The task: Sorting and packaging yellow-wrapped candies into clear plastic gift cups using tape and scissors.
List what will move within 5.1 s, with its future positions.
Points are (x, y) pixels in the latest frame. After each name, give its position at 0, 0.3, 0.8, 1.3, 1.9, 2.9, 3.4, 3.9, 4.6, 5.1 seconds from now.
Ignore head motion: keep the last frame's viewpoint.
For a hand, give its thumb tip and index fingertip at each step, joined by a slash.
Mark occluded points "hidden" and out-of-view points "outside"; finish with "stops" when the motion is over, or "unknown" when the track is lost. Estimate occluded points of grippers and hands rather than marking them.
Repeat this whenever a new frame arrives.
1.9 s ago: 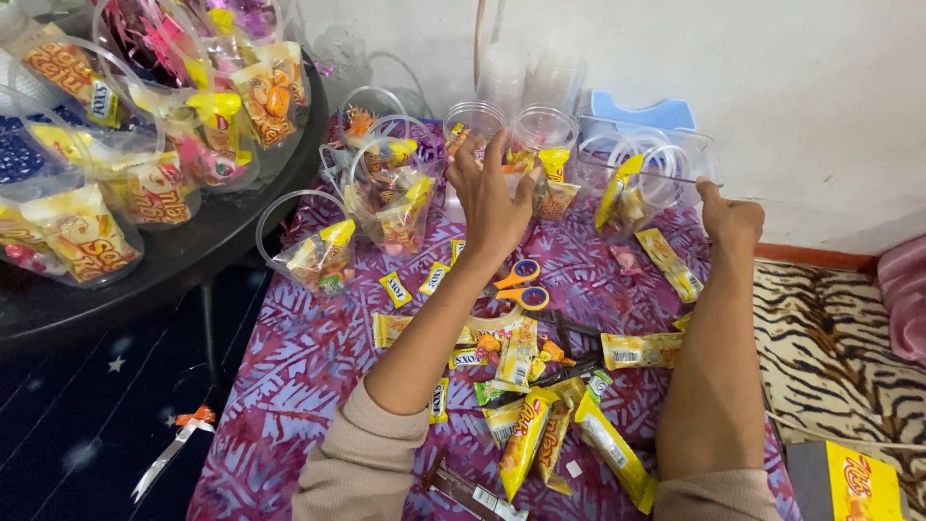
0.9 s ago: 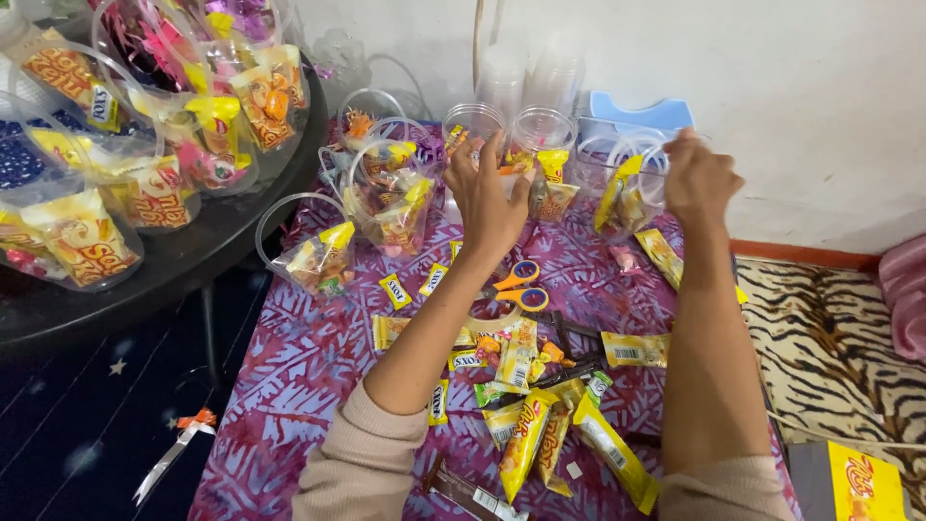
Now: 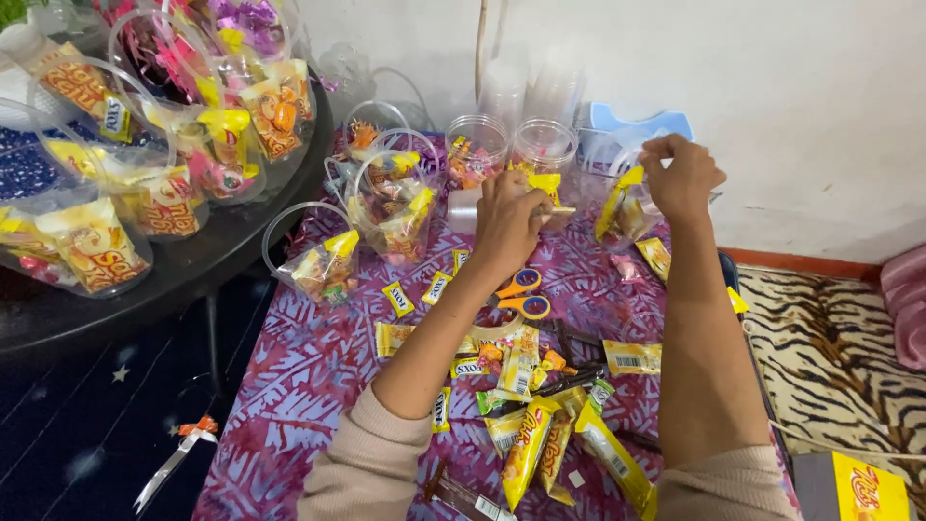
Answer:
clear plastic ring handle: (632, 156) (632, 156) (646, 110) (613, 135) (624, 131) (580, 188) (585, 193) (640, 124) (578, 172) (586, 160)
clear plastic ring handle: hidden hidden hidden (548, 190) (549, 198) (542, 197) (535, 194) (534, 193) (538, 153) hidden
left hand: (542, 217)/(547, 211) (541, 212)/(546, 214) (541, 224)/(540, 190) (560, 183)/(519, 141) (528, 165)/(538, 173) (529, 161)/(534, 160) (510, 157)/(523, 159) (509, 162)/(527, 156) (507, 152)/(528, 150) (546, 220)/(531, 169)
right hand: (652, 158)/(647, 151) (662, 154)/(656, 146) (690, 114)/(692, 109) (653, 131)/(649, 126) (670, 128)/(661, 125) (596, 175)/(595, 169) (612, 182)/(601, 180) (677, 147)/(671, 139) (577, 174)/(578, 162) (614, 167)/(611, 163)

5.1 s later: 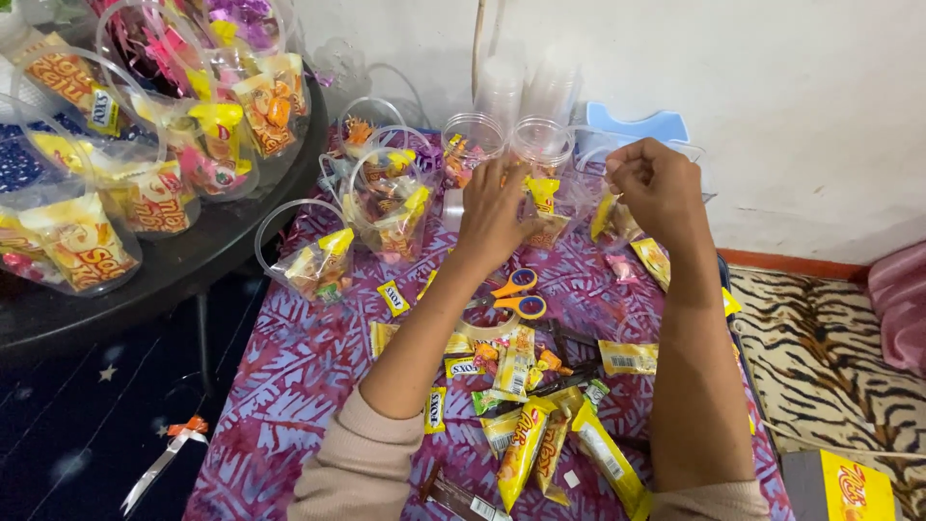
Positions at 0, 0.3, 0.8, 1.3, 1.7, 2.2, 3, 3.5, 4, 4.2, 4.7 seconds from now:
clear plastic ring handle: (587, 162) (591, 159) (588, 164) (585, 165) (587, 173) (582, 180) (579, 183) (577, 184) (571, 191) (569, 195) (558, 195)
left hand: (546, 222)/(532, 169) (542, 233)/(544, 187) (550, 228)/(544, 186) (553, 226)/(547, 196) (561, 232)/(550, 207) (550, 234)/(539, 204) (553, 236)/(538, 202) (554, 235)/(539, 196) (554, 232)/(538, 194) (552, 232)/(537, 196) (549, 227)/(539, 207)
right hand: (615, 169)/(612, 166) (628, 162)/(627, 161) (624, 166)/(624, 165) (621, 168)/(621, 166) (624, 174)/(620, 172) (610, 184)/(607, 180) (607, 186)/(602, 183) (607, 185)/(604, 181) (600, 197)/(596, 190) (598, 202)/(594, 196) (581, 223)/(577, 206)

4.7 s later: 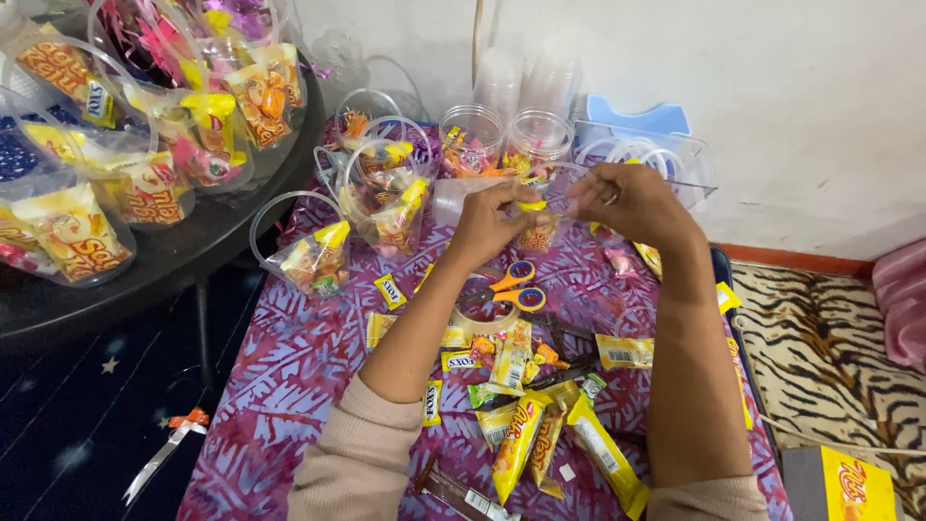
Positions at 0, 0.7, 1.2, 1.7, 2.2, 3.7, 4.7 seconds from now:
left hand: (546, 220)/(537, 200) (544, 222)/(534, 202) (542, 225)/(534, 199) (542, 226)/(535, 201) (546, 217)/(539, 196) (540, 222)/(532, 208) (532, 207)/(530, 209)
right hand: (579, 217)/(574, 199) (555, 216)/(551, 209) (566, 208)/(563, 204) (565, 214)/(562, 211) (569, 208)/(561, 206) (563, 209)/(570, 210) (559, 208)/(556, 202)

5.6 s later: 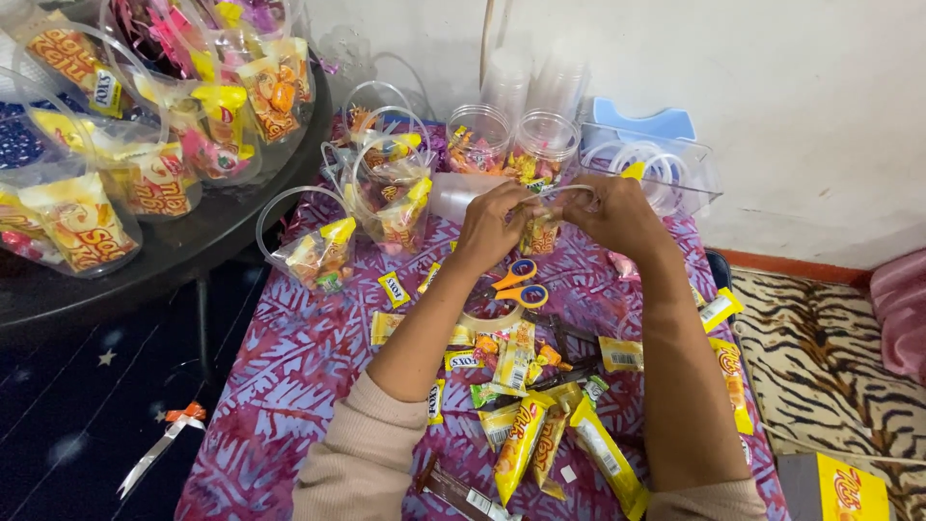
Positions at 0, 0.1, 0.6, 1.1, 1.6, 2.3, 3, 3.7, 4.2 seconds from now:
left hand: (541, 208)/(539, 204) (540, 209)/(539, 202) (543, 218)/(539, 209) (540, 219)/(537, 213) (540, 220)/(536, 216) (547, 225)/(538, 217) (546, 226)/(538, 214) (542, 229)/(537, 211) (539, 223)/(537, 216)

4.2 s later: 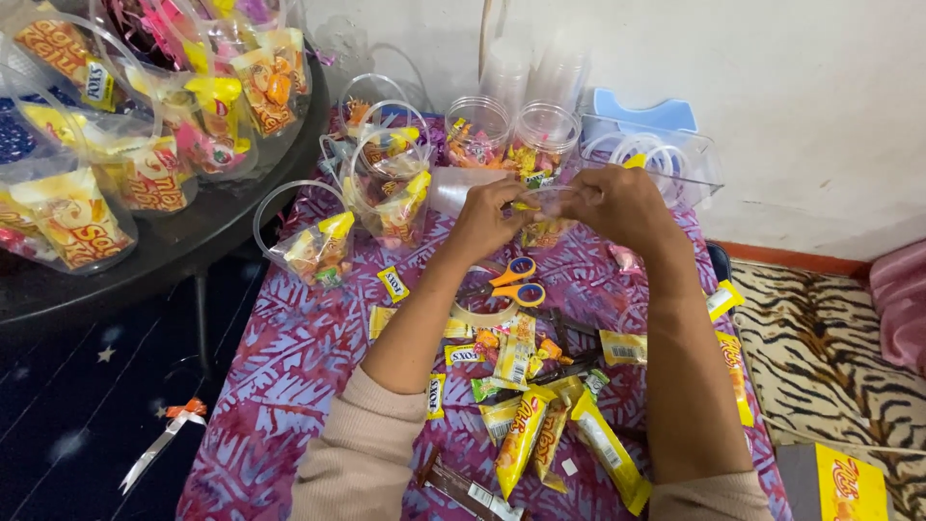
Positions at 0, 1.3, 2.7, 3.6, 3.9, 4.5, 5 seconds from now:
clear plastic ring handle: (551, 198) (551, 177) (549, 179) (558, 172) (557, 172) (553, 180) (553, 188)
right hand: (568, 199)/(571, 196) (569, 169)/(573, 168) (567, 178)/(567, 178) (581, 164)/(582, 166) (577, 171)/(576, 170) (564, 204)/(561, 181) (565, 205)/(556, 198)

